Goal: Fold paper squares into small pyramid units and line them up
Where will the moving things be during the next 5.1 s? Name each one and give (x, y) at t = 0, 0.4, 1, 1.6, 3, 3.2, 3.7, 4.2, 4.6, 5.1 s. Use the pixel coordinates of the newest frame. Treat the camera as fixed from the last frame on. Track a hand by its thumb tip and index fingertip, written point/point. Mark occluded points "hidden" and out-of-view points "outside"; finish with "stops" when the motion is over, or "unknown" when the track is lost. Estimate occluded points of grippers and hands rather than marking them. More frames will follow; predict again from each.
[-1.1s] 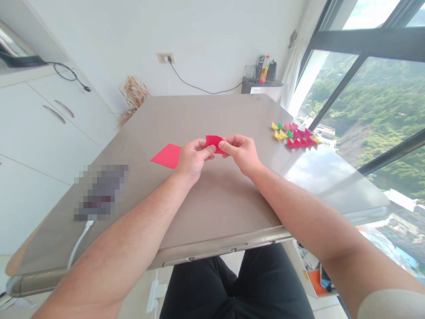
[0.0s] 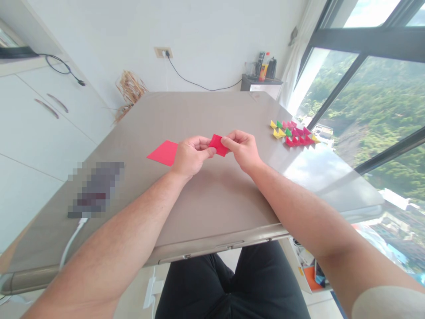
red folded origami paper: (218, 145) (218, 149) (214, 144) (210, 140) (218, 145) (217, 143) stops
left hand: (220, 148)/(215, 145) (218, 151)/(217, 144) (210, 144)/(210, 140) (212, 144)/(210, 137) (218, 148)/(218, 141) (213, 146)/(214, 140) (213, 145)/(214, 137) (211, 146)/(214, 137) (209, 146)/(212, 139) (208, 145)/(207, 143)
right hand: (222, 139)/(226, 146) (221, 142)/(224, 147) (217, 146)/(223, 151) (215, 146)/(217, 146) (220, 147)/(227, 145) (222, 147)/(219, 142) (227, 146)/(218, 141) (227, 145)/(217, 141) (226, 146)/(215, 141) (225, 145)/(219, 145)

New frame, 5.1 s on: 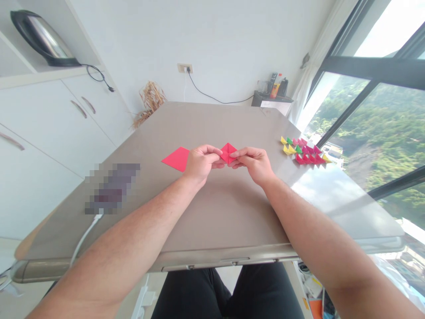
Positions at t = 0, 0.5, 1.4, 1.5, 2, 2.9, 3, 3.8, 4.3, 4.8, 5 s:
left hand: (221, 156)/(220, 154) (225, 154)/(218, 145) (230, 159)/(226, 156) (230, 159)/(226, 156) (234, 161)/(229, 155) (232, 157)/(225, 158) (229, 155)/(225, 156) (227, 152)/(225, 157) (228, 155)/(225, 159) (229, 158)/(226, 161) (229, 158)/(226, 162)
right hand: (238, 158)/(232, 157) (232, 157)/(232, 147) (231, 157)/(235, 161) (231, 157)/(235, 161) (231, 159)/(235, 164) (229, 156)/(232, 161) (230, 155)/(232, 160) (230, 157)/(232, 162) (230, 160)/(231, 163) (229, 162)/(230, 164) (227, 163)/(230, 166)

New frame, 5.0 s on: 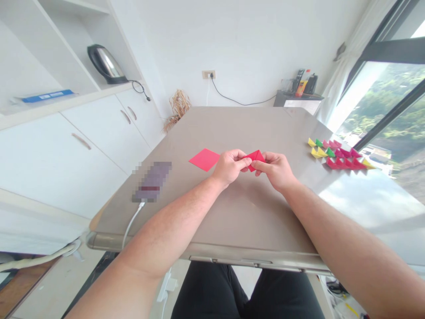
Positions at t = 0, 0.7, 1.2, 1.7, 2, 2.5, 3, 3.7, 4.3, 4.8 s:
red folded origami paper: (256, 159) (246, 155) (248, 155) (253, 156) (252, 156) (248, 154) (255, 154) (254, 158) (251, 159) (250, 161)
right hand: (251, 164)/(253, 166) (251, 160)/(254, 166) (252, 160)/(257, 167) (254, 160)/(260, 167) (254, 159)/(259, 166) (252, 159)/(255, 166) (254, 154)/(253, 157) (254, 161)/(254, 165) (253, 161)/(250, 162) (255, 160)/(249, 157)

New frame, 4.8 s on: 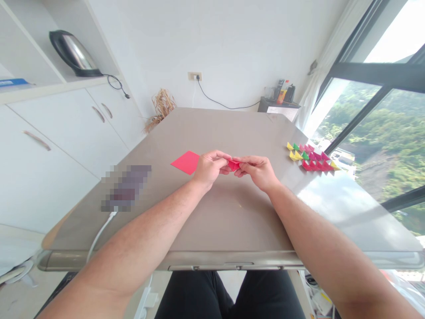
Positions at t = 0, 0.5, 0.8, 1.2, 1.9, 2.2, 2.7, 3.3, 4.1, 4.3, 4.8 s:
left hand: (229, 161)/(230, 159) (232, 160)/(230, 160) (233, 161)/(230, 159) (233, 161)/(230, 161) (238, 165)/(233, 166) (240, 165)/(234, 166) (238, 162)/(233, 163) (236, 162)/(233, 163) (233, 161)/(230, 163) (231, 158)/(228, 161) (234, 162)/(231, 164)

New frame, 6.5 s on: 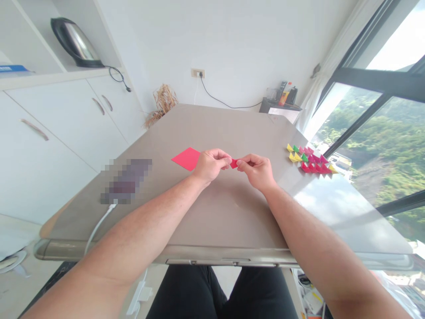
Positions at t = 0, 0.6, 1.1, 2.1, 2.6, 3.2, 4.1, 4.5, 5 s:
red folded origami paper: (234, 163) (232, 158) (233, 159) (235, 165) (234, 160) (234, 161) (235, 171) stops
left hand: (234, 159)/(230, 161) (235, 158)/(230, 162) (233, 158)/(235, 158) (237, 161)/(241, 160) (236, 156)/(234, 157) (234, 161)/(236, 161) (237, 169)/(232, 176) (234, 173)/(232, 174) (235, 172)/(230, 177)
right hand: (238, 162)/(237, 166) (238, 159)/(237, 163) (237, 162)/(236, 164) (239, 166)/(238, 163) (237, 164)/(233, 162) (234, 165)/(234, 167) (239, 176)/(239, 176) stops

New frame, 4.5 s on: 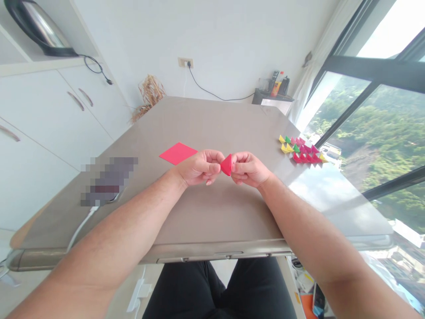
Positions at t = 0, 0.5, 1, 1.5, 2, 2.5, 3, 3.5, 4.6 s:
red folded origami paper: (226, 165) (225, 167) (224, 163) (224, 158) (224, 154) (225, 155) (225, 157) stops
left hand: (223, 167)/(223, 168) (225, 167)/(220, 171) (224, 162)/(220, 165) (225, 156)/(220, 160) (228, 155)/(222, 155) (228, 154)/(222, 149) (226, 153)/(223, 148) (224, 153)/(220, 150) (220, 152)/(219, 151)
right hand: (229, 169)/(232, 170) (228, 171)/(230, 172) (227, 166)/(230, 169) (226, 157)/(229, 165) (224, 155)/(227, 156) (223, 155)/(233, 156) (223, 156)/(227, 154) (220, 159)/(223, 159) (219, 160)/(225, 166)

